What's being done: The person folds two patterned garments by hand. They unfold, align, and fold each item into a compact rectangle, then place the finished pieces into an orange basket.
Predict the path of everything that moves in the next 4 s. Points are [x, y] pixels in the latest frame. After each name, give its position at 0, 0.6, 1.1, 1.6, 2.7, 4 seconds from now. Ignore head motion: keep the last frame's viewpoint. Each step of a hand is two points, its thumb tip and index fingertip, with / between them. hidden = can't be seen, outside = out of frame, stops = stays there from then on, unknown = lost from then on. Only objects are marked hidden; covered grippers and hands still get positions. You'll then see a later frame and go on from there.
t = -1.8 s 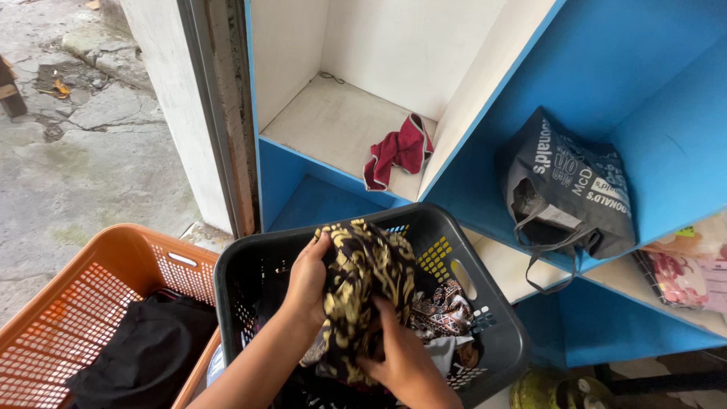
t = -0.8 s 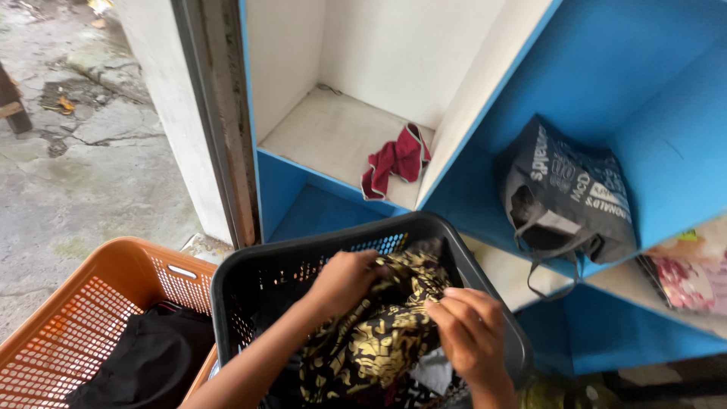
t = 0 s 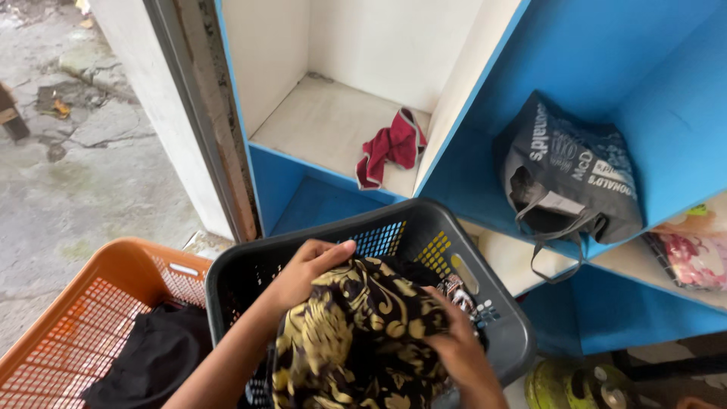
black and gold patterned garment: [361, 335] [400, 313] [381, 323] [349, 322] [379, 306] [415, 256]
left hand: [345, 242]/[348, 260] [383, 319]/[362, 281] [311, 286]/[330, 276] [323, 255]/[334, 251] [336, 222]/[362, 245] [346, 297]/[347, 271]
right hand: [429, 337]/[423, 290] [443, 312]/[440, 287] [453, 293]/[452, 276] [402, 289]/[404, 287] [472, 287]/[486, 273] [456, 241]/[460, 204]

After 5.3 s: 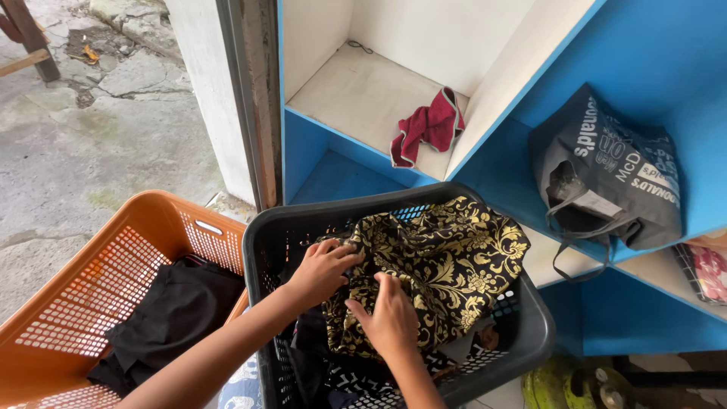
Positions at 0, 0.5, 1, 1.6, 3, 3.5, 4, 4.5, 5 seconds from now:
black and gold patterned garment: [429, 273] [438, 263] [414, 291] [427, 290] [392, 278] [453, 257] [419, 283] [369, 267] [390, 280]
left hand: [344, 285]/[361, 258] [385, 275]/[384, 250] [390, 238]/[407, 217] [367, 251]/[365, 237] [415, 311]/[366, 222] [356, 286]/[365, 241] [395, 260]/[397, 246] [317, 202]/[347, 206] [379, 260]/[348, 195]
right hand: [346, 302]/[380, 277] [438, 285]/[428, 263] [426, 304]/[435, 299] [501, 270]/[483, 257] [419, 270]/[411, 283] [571, 250]/[540, 221] [440, 280]/[465, 240] [457, 295]/[471, 282] [427, 250]/[428, 274]

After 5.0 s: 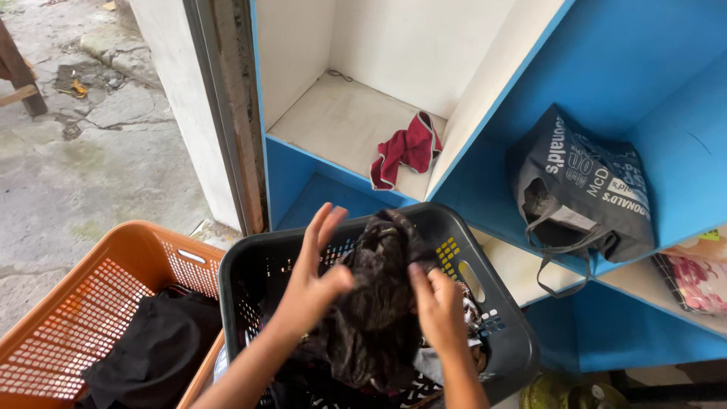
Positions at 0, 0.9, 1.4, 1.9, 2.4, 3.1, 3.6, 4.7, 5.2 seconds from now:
black and gold patterned garment: [373, 298] [351, 316] [384, 263] [384, 260] [389, 239] [389, 260] [410, 284] [378, 290] [398, 316]
left hand: [353, 277]/[325, 215] [339, 235]/[346, 238] [320, 259]/[346, 262] [260, 221]/[243, 205] [335, 339]/[349, 328] [362, 308]/[366, 266] [375, 304]/[382, 287] [354, 296]/[362, 264] [337, 286]/[337, 270]
right hand: [408, 266]/[411, 290] [362, 299]/[381, 275] [422, 236]/[430, 255] [546, 213]/[533, 212] [490, 257]/[514, 241] [417, 340]/[415, 325] [441, 309]/[460, 281] [410, 315]/[409, 320] [474, 314]/[448, 307]

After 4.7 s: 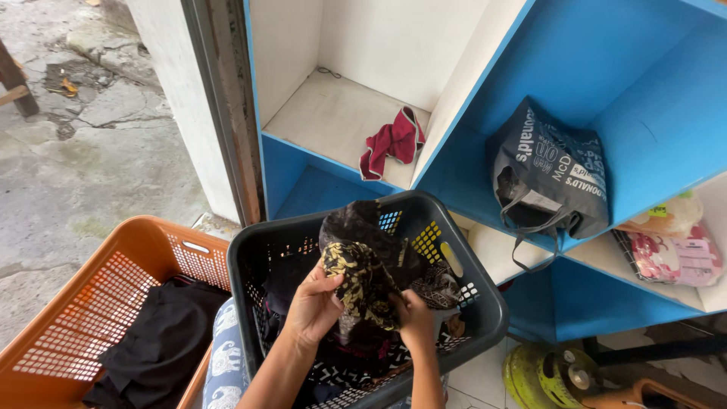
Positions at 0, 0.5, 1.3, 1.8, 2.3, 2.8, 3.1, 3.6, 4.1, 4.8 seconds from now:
black and gold patterned garment: [363, 270] [382, 293] [375, 300] [358, 308] [377, 295] [370, 293] [369, 296] [460, 294] [387, 311] [368, 280]
left hand: [341, 275]/[348, 247] [326, 268]/[326, 254] [329, 255]/[336, 265] [334, 237]/[316, 229] [368, 278]/[362, 275] [329, 245]/[341, 260] [362, 269]/[363, 248] [261, 248]/[257, 231] [373, 268]/[373, 267] [339, 235]/[357, 240]
right hand: [393, 293]/[393, 297] [448, 287]/[425, 282] [436, 283]/[439, 285] [414, 284]/[403, 284] [419, 269]/[402, 274] [431, 279]/[443, 273] [390, 276]/[399, 288] [617, 292]/[587, 290] [463, 229]/[477, 247] [376, 301]/[400, 276]

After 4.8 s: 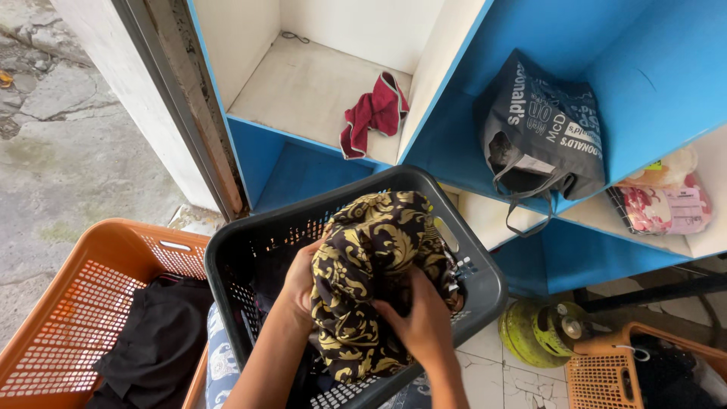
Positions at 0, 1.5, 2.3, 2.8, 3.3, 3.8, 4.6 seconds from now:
black and gold patterned garment: [373, 278] [371, 287] [343, 264] [372, 293] [389, 251] [389, 284] [373, 294]
left hand: [337, 232]/[357, 237] [338, 260]/[337, 257] [322, 227]/[322, 240] [300, 242]/[269, 219] [304, 178]/[312, 163] [359, 389]/[381, 365] [333, 258]/[305, 234]
right hand: [382, 299]/[406, 271] [421, 282]/[439, 275] [385, 309]/[412, 275] [493, 270]/[490, 259] [549, 221]/[550, 205] [488, 319]/[471, 297] [393, 374]/[384, 367]

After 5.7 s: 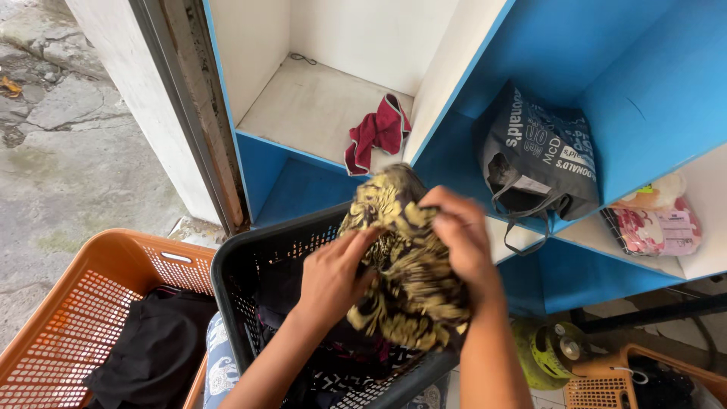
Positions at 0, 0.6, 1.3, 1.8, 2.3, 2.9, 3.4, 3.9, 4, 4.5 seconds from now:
black and gold patterned garment: [407, 261] [363, 271] [378, 299] [377, 295] [363, 299] [405, 311] [352, 298] [383, 287] [394, 290] [379, 295]
left hand: [378, 273]/[382, 225] [370, 279]/[371, 287] [369, 320]/[358, 297] [346, 289]/[367, 285] [351, 310]/[357, 271] [375, 317]/[389, 313] [326, 292]/[338, 276] [332, 263]/[333, 258] [329, 257]/[323, 250] [318, 265]/[320, 265]
right hand: [437, 220]/[423, 215] [396, 298]/[400, 273] [437, 271]/[400, 269] [435, 277]/[416, 277] [384, 313]/[367, 306] [443, 287]/[425, 282] [399, 307]/[406, 279] [448, 293]/[448, 288] [444, 293]/[447, 286] [457, 291]/[463, 289]

